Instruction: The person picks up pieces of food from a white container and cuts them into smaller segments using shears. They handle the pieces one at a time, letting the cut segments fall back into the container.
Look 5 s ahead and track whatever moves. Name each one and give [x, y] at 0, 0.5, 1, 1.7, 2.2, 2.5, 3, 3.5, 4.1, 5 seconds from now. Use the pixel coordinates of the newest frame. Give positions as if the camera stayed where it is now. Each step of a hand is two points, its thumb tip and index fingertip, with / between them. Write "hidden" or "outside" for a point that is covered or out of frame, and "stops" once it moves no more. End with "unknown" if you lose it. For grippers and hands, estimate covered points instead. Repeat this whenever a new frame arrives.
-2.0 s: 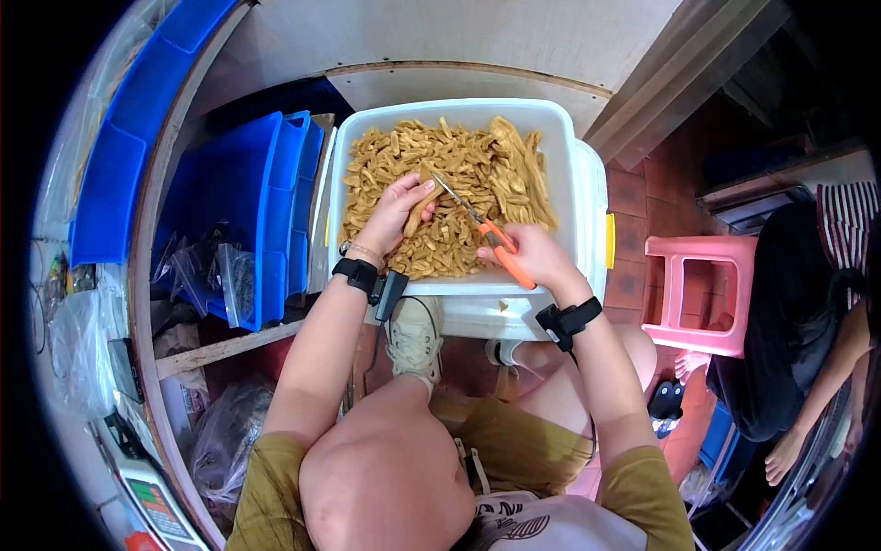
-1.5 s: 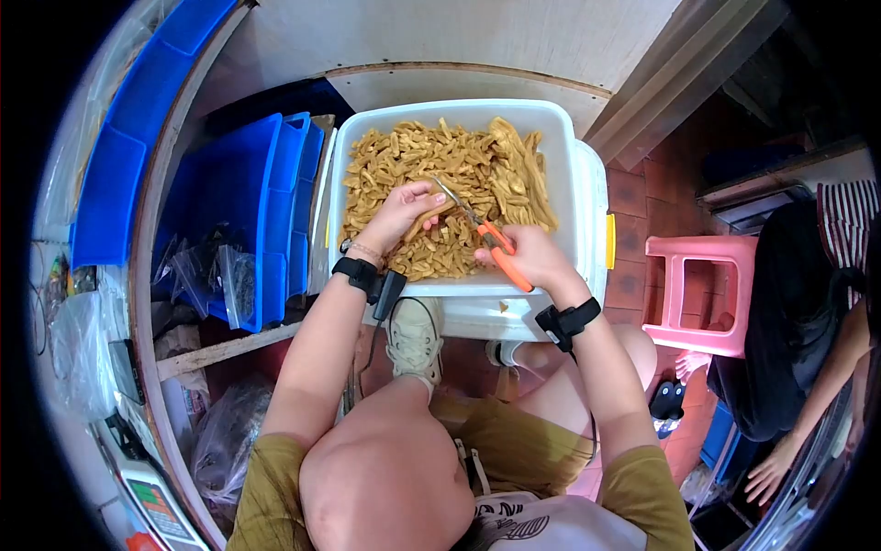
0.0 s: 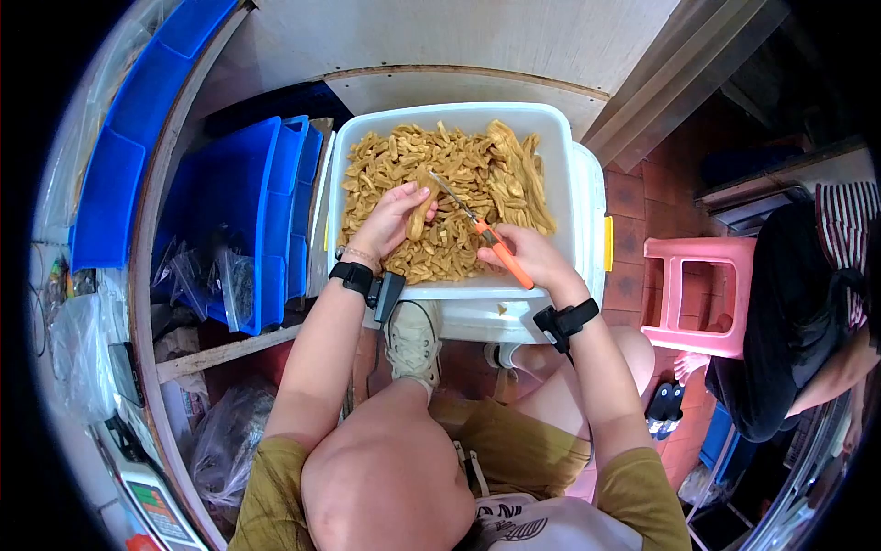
left hand: [427, 186]/[435, 185] [430, 187]/[437, 188] [432, 190]/[438, 191] [444, 203]/[446, 204] [444, 204]/[450, 206] [427, 190]/[441, 183] [422, 181]/[427, 172] [428, 183]/[426, 176] [440, 192]/[434, 185] [434, 193]/[433, 186]
right hand: [477, 252]/[498, 249] [479, 254]/[502, 241] [477, 259]/[511, 258] [474, 256]/[509, 257] [478, 250]/[511, 252] [482, 249]/[507, 244] [477, 251]/[505, 237] [479, 254]/[514, 242] [482, 251]/[517, 243] [479, 253]/[515, 250]

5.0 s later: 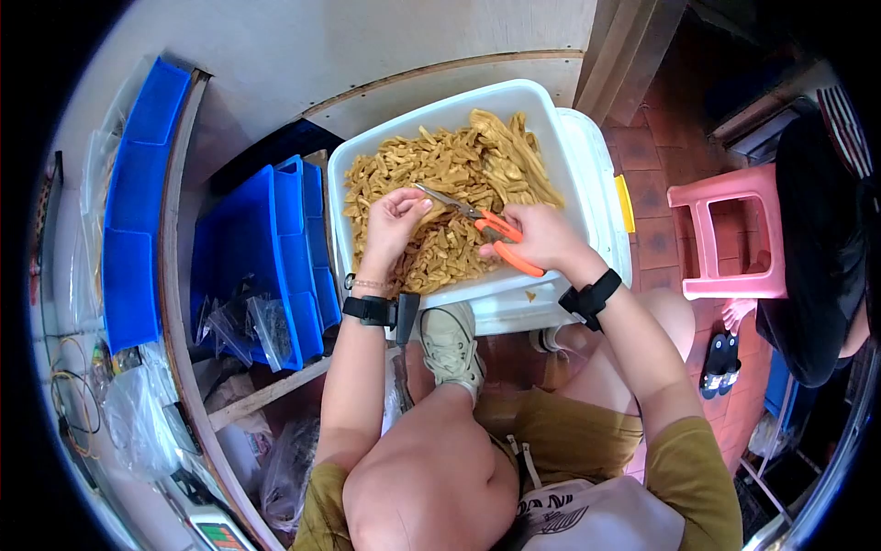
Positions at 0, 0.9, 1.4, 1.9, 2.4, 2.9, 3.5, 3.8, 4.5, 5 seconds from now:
tan strip of food: [432, 212] [425, 214] [416, 214] [426, 209] [421, 204] [426, 210] [426, 210] [426, 212] [434, 217] [466, 233]
left hand: [429, 200]/[427, 193] [422, 197]/[418, 187] [420, 195]/[412, 186] [444, 205]/[411, 185] [436, 199]/[407, 187] [444, 203]/[417, 194] [443, 203]/[417, 194] [438, 203]/[419, 196] [440, 210]/[422, 200] [471, 227]/[450, 217]
right hand: [483, 249]/[522, 236] [482, 251]/[516, 237] [488, 252]/[519, 237] [487, 251]/[520, 233] [485, 250]/[526, 237] [487, 248]/[511, 226] [487, 247]/[501, 196] [485, 250]/[506, 207] [485, 254]/[499, 220] [484, 251]/[513, 217]

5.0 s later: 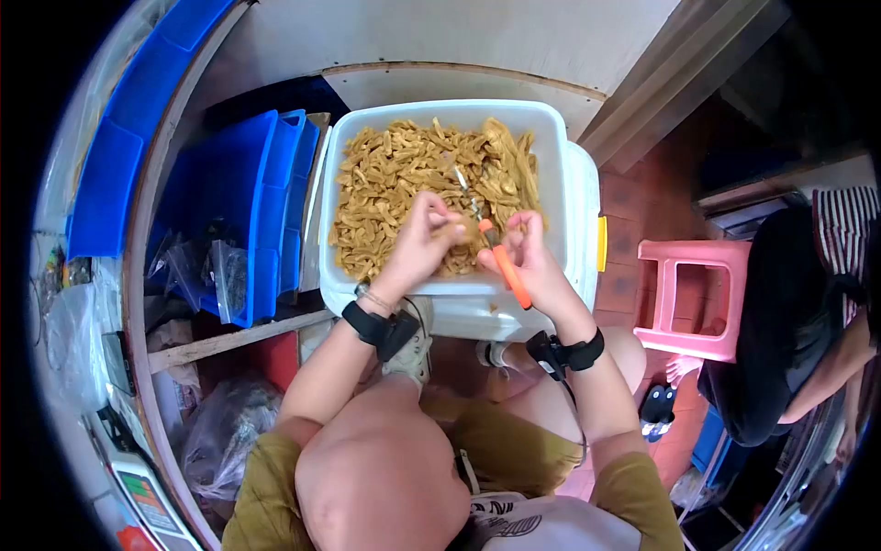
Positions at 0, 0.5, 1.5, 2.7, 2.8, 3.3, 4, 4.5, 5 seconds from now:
orange-handled shears: [487, 230] [483, 202] [473, 217] stops
tan strip of food: [456, 229] [427, 151] [421, 179] [409, 181] [400, 168] [403, 175] [405, 175] [412, 179] [423, 187]
left hand: [462, 224]/[444, 210] [420, 140]/[418, 130] [433, 174]/[426, 169] [420, 190]/[405, 162] [415, 177]/[405, 157] [409, 171]/[406, 164] [406, 166]/[404, 161] [427, 176]/[419, 166] [436, 189]/[419, 169]
right hand: [475, 249]/[507, 226] [475, 230]/[501, 195] [459, 240]/[492, 213] [466, 243]/[496, 218] [464, 243]/[496, 217] [463, 248]/[494, 212] [463, 252]/[483, 215] [461, 246]/[493, 214] [460, 248]/[494, 219]

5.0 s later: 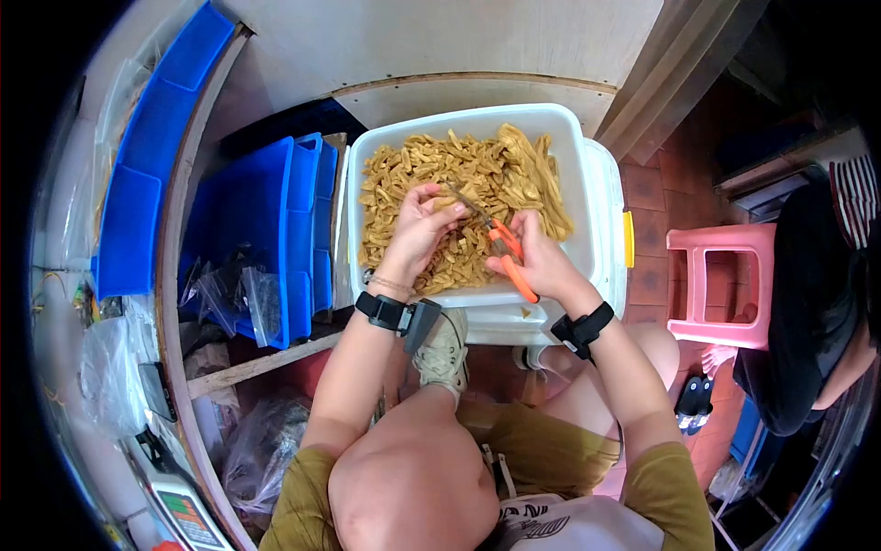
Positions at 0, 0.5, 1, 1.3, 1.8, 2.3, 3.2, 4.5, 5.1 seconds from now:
tan strip of food: [445, 201] [434, 193] [443, 202] [428, 190] [432, 199] [435, 196] [431, 193] [453, 215] [462, 212]
left hand: [458, 203]/[440, 184] [442, 193]/[423, 178] [453, 205]/[441, 187] [422, 187]/[418, 181] [441, 195]/[437, 185] [442, 192]/[441, 184] [435, 193]/[437, 184] [446, 205]/[450, 199] [465, 205]/[463, 200]

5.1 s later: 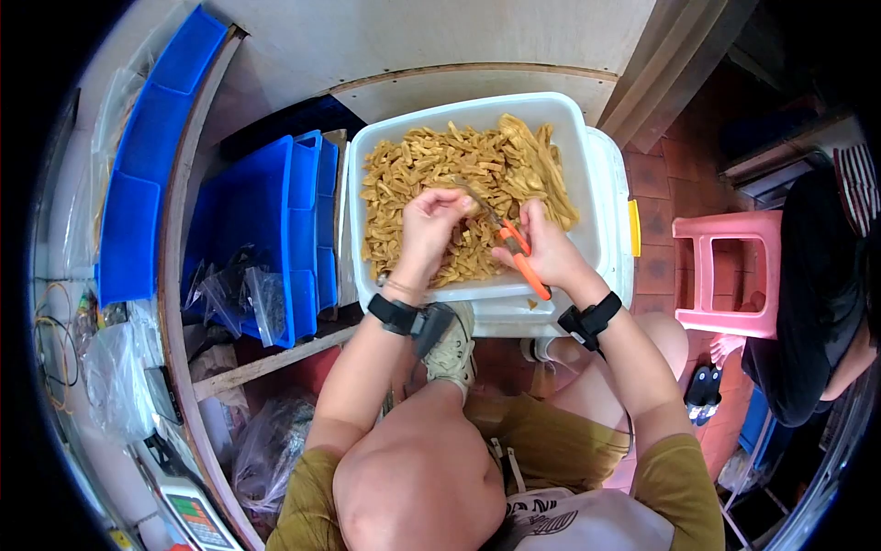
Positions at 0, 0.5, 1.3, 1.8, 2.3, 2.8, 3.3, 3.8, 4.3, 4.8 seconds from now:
tan strip of food: [464, 204] [458, 195] [458, 195] [458, 188] [463, 201] [459, 200] [452, 189] [455, 201] [451, 206] [445, 193]
left hand: [467, 197]/[465, 192] [462, 194]/[458, 185] [442, 191]/[445, 189] [446, 186]/[454, 184] [462, 194]/[463, 194] [459, 196]/[459, 199] [446, 186]/[448, 193] [461, 199]/[462, 206] [457, 204]/[455, 209] [460, 203]/[452, 198]

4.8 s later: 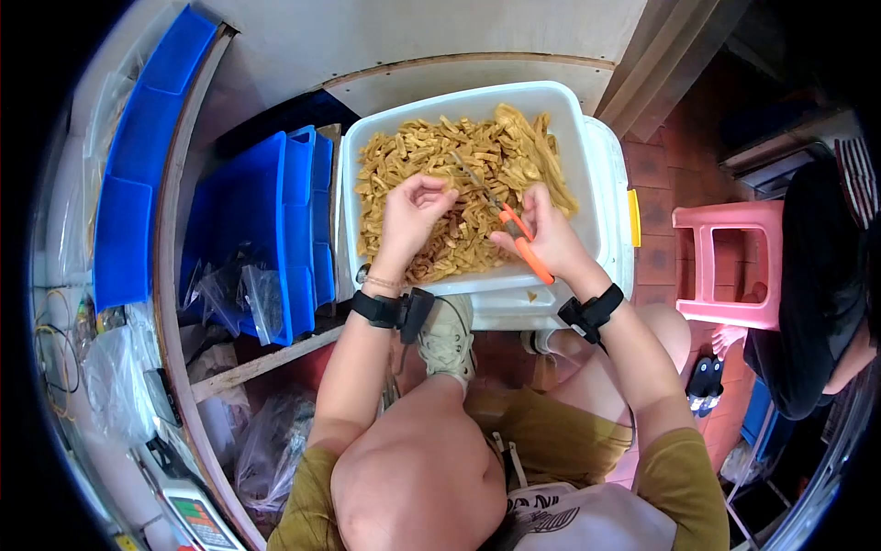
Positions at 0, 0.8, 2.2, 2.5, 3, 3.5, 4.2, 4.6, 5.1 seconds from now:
orange-handled shears: [507, 215] [496, 229] [500, 226] [501, 227] [502, 228] [500, 227] [502, 219] [507, 212] [509, 213]
tan strip of food: [440, 185] [431, 196] [450, 188] [447, 184] [459, 195] [446, 192] [427, 180] [431, 185] [455, 182]
left hand: [456, 194]/[448, 189] [436, 201]/[434, 191] [447, 185]/[450, 186] [446, 184]/[451, 188] [458, 194]/[462, 196] [442, 190]/[447, 196] [416, 180]/[425, 179] [421, 180]/[433, 180] [443, 181]/[443, 171]
right hand: [494, 240]/[526, 209] [490, 261]/[515, 212] [495, 247]/[520, 215] [495, 246]/[520, 213] [495, 248]/[519, 217] [496, 245]/[522, 216] [495, 240]/[525, 214] stops

